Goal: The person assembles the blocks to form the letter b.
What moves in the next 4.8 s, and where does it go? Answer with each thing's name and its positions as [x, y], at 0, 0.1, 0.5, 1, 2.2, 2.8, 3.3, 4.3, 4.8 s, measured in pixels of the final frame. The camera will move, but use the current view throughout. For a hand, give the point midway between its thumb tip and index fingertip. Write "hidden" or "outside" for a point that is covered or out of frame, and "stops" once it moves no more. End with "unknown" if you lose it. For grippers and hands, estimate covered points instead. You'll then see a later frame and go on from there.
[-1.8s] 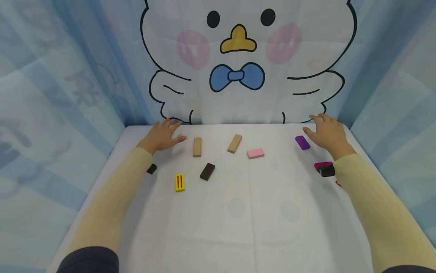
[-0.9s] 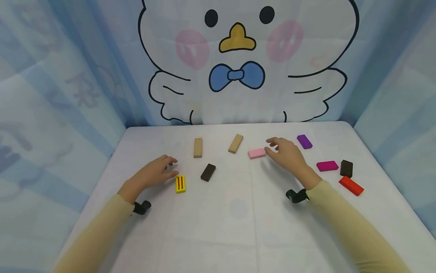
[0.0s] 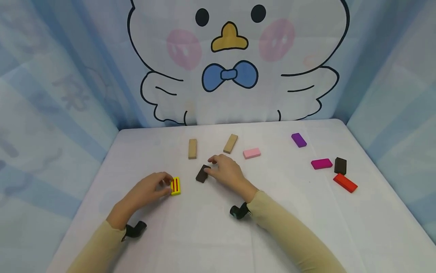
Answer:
yellow block with red stripes: [176, 186] [177, 186] [182, 186] [195, 189] [223, 191] stops
dark brown block: [202, 174] [203, 173] [207, 172] [222, 172] stops
left hand: [174, 185] [175, 185] [181, 186] [194, 189] [221, 193] [222, 193] [223, 193] [191, 154] [194, 146]
right hand: [208, 165] [207, 167] [211, 167] [225, 167] [227, 168] [227, 169] [228, 166] [222, 184] [224, 186]

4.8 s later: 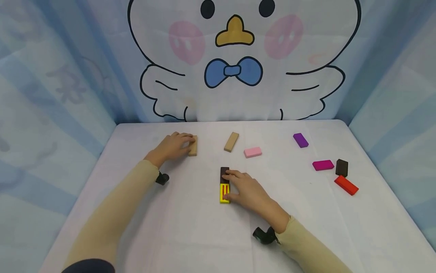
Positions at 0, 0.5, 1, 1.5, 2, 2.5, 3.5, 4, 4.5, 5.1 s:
plain wooden block: [193, 146] [205, 144] [219, 147] [225, 151] [226, 157] [225, 157] [226, 160] stops
left hand: [195, 144] [207, 144] [220, 146] [226, 151] [227, 156] [227, 158] [225, 152] [228, 148] [235, 140] [237, 142]

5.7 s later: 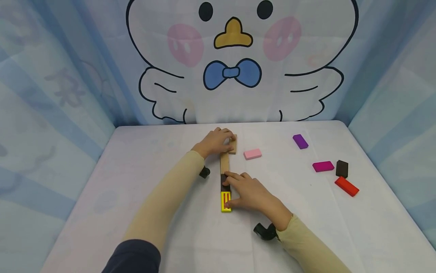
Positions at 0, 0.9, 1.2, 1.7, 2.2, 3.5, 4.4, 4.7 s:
plain wooden block: [232, 144] [224, 143] stops
left hand: [235, 143] [227, 142] [227, 143] [224, 149] [225, 167] [227, 170] [227, 171] unknown
right hand: [225, 196] [225, 195] [225, 195] [225, 195] [230, 194] [250, 160] [255, 150] [253, 151]

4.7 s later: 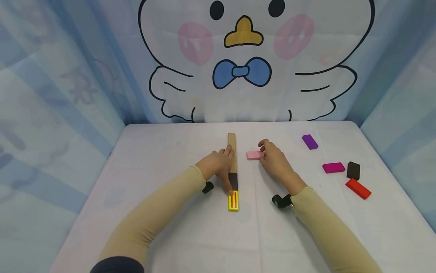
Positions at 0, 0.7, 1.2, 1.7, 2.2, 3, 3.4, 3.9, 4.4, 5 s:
light pink block: [255, 155] [248, 156] stops
magenta block: [334, 168] [334, 168] [334, 168] [334, 168] [334, 168] [334, 168] [334, 168] [330, 167] [314, 168] [296, 167]
right hand: [261, 151] [255, 154] [251, 154] [251, 155] [250, 156] [288, 158] [328, 163] [332, 166] [316, 166] [299, 165]

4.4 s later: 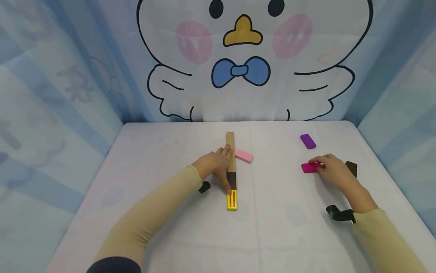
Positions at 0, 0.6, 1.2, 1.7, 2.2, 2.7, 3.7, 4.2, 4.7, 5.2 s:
magenta block: [312, 168] [294, 167] [272, 164] [263, 162] [261, 164] stops
purple block: [308, 141] [308, 141] [308, 141] [308, 141] [308, 141] [308, 141] [308, 141] [307, 141] [307, 143] [305, 149]
right hand: [314, 166] [297, 165] [276, 161] [267, 162] [263, 164] [262, 164] [297, 153] [311, 141] [309, 142] [307, 149]

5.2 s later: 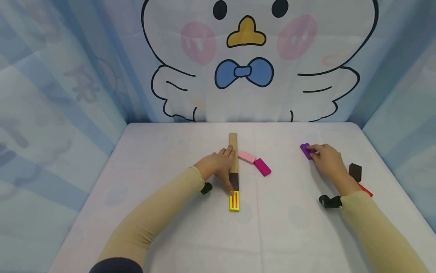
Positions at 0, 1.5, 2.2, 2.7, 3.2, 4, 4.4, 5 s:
purple block: [308, 151] [283, 180] [275, 183] [271, 184] stops
dark brown block: [355, 172] [355, 172] [355, 172] [355, 172] [355, 172] [355, 172] [342, 171] [324, 180]
right hand: [310, 151] [286, 180] [276, 184] [271, 183] [288, 179] [359, 169] [347, 169] [327, 176]

